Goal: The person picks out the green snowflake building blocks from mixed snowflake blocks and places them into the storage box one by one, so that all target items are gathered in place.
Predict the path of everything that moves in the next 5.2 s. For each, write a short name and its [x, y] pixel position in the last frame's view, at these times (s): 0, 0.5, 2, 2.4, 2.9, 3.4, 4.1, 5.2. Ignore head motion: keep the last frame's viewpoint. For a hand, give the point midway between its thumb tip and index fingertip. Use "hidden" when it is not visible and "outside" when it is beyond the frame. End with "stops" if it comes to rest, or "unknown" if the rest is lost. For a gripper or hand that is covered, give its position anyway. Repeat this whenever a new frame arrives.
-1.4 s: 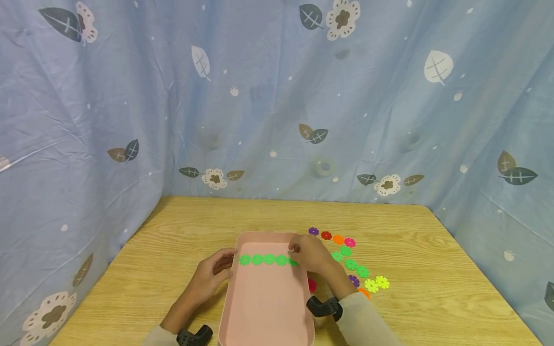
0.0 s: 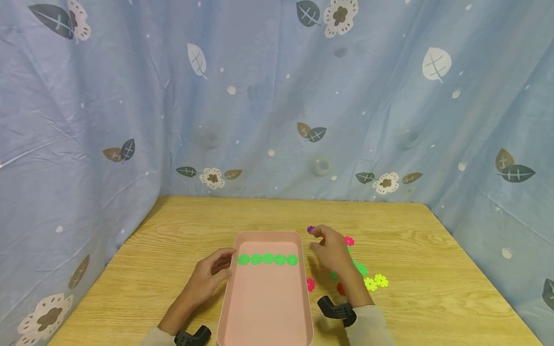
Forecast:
green snowflake block: hidden hidden [326, 250] [306, 240] [272, 246] [249, 256] [242, 271] [242, 271]
right hand: [313, 240] [334, 249] [328, 247] [308, 236] [273, 244] [251, 255] [246, 266] [259, 254]

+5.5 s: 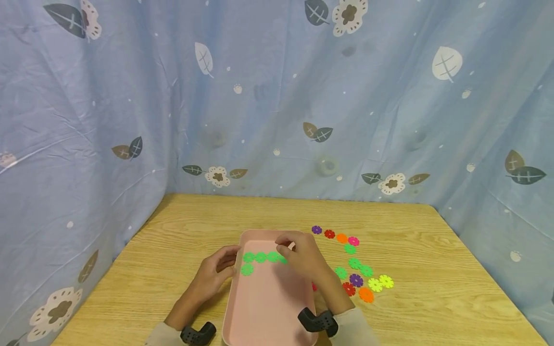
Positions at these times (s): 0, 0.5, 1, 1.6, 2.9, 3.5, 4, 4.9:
green snowflake block: [350, 249] [350, 249] [350, 249] [350, 249] [349, 249] [348, 248] [327, 240] [279, 246]
right hand: [277, 247] [306, 239] [327, 237] [347, 246] [352, 249] [349, 248] [327, 241] [280, 246]

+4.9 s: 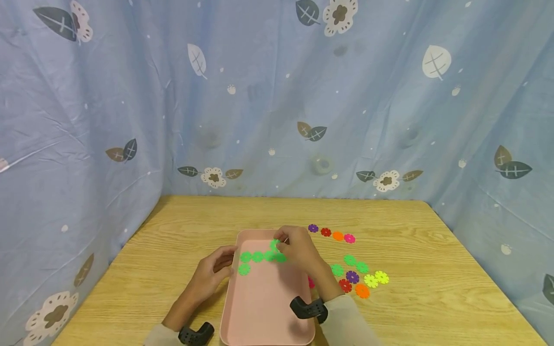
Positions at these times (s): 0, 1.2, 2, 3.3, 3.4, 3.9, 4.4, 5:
green snowflake block: [275, 245] [259, 265] stops
green snowflake block: [338, 271] [338, 271] [338, 271] [338, 271] [338, 271] [336, 269] [333, 262] [330, 257]
right hand: [276, 245] [262, 265] [266, 260] [320, 251] [323, 255] [333, 269] [330, 264] [330, 261]

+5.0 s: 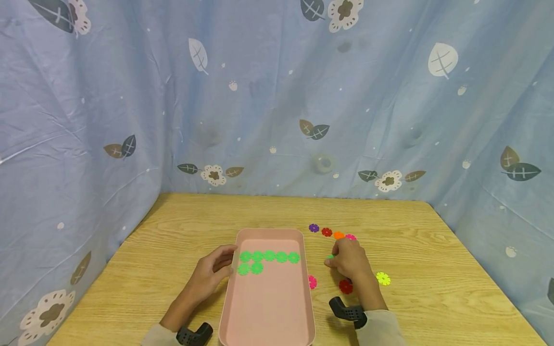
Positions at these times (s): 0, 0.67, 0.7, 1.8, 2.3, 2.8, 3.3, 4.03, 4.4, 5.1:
green snowflake block: [331, 258] [326, 252] [325, 252] [282, 252] [273, 260] [270, 269] stops
right hand: [331, 262] [327, 252] [326, 251] [283, 249] [276, 256] [273, 265] [278, 259] [291, 250] [309, 244] [335, 245]

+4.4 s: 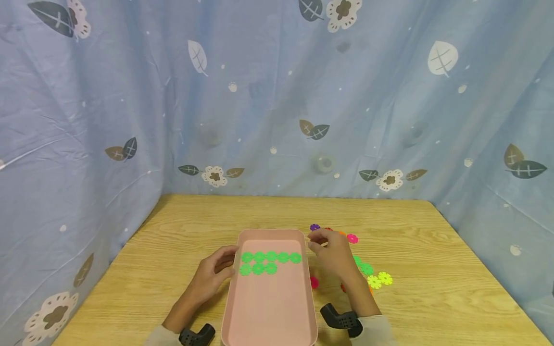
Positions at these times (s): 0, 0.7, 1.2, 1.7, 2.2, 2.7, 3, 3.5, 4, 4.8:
green snowflake block: [357, 261] [357, 261] [357, 261] [355, 260] [353, 257] [347, 255] [339, 244] [318, 237] [296, 249] [284, 268]
right hand: [310, 242] [336, 244] [353, 253] [356, 263] [355, 261] [349, 253] [339, 242] [319, 235] [297, 248] [296, 265]

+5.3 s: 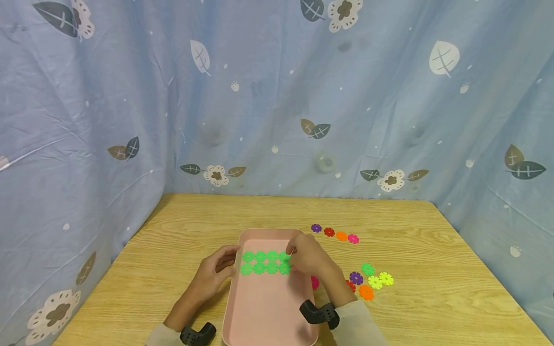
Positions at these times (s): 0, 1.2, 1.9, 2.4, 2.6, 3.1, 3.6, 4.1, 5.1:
green snowflake block: [368, 269] [368, 269] [368, 269] [367, 267] [366, 265] [361, 263] [349, 255] [336, 247] [301, 256]
right hand: [292, 259] [336, 241] [359, 250] [365, 266] [365, 266] [363, 267] [352, 265] [336, 250] [302, 255]

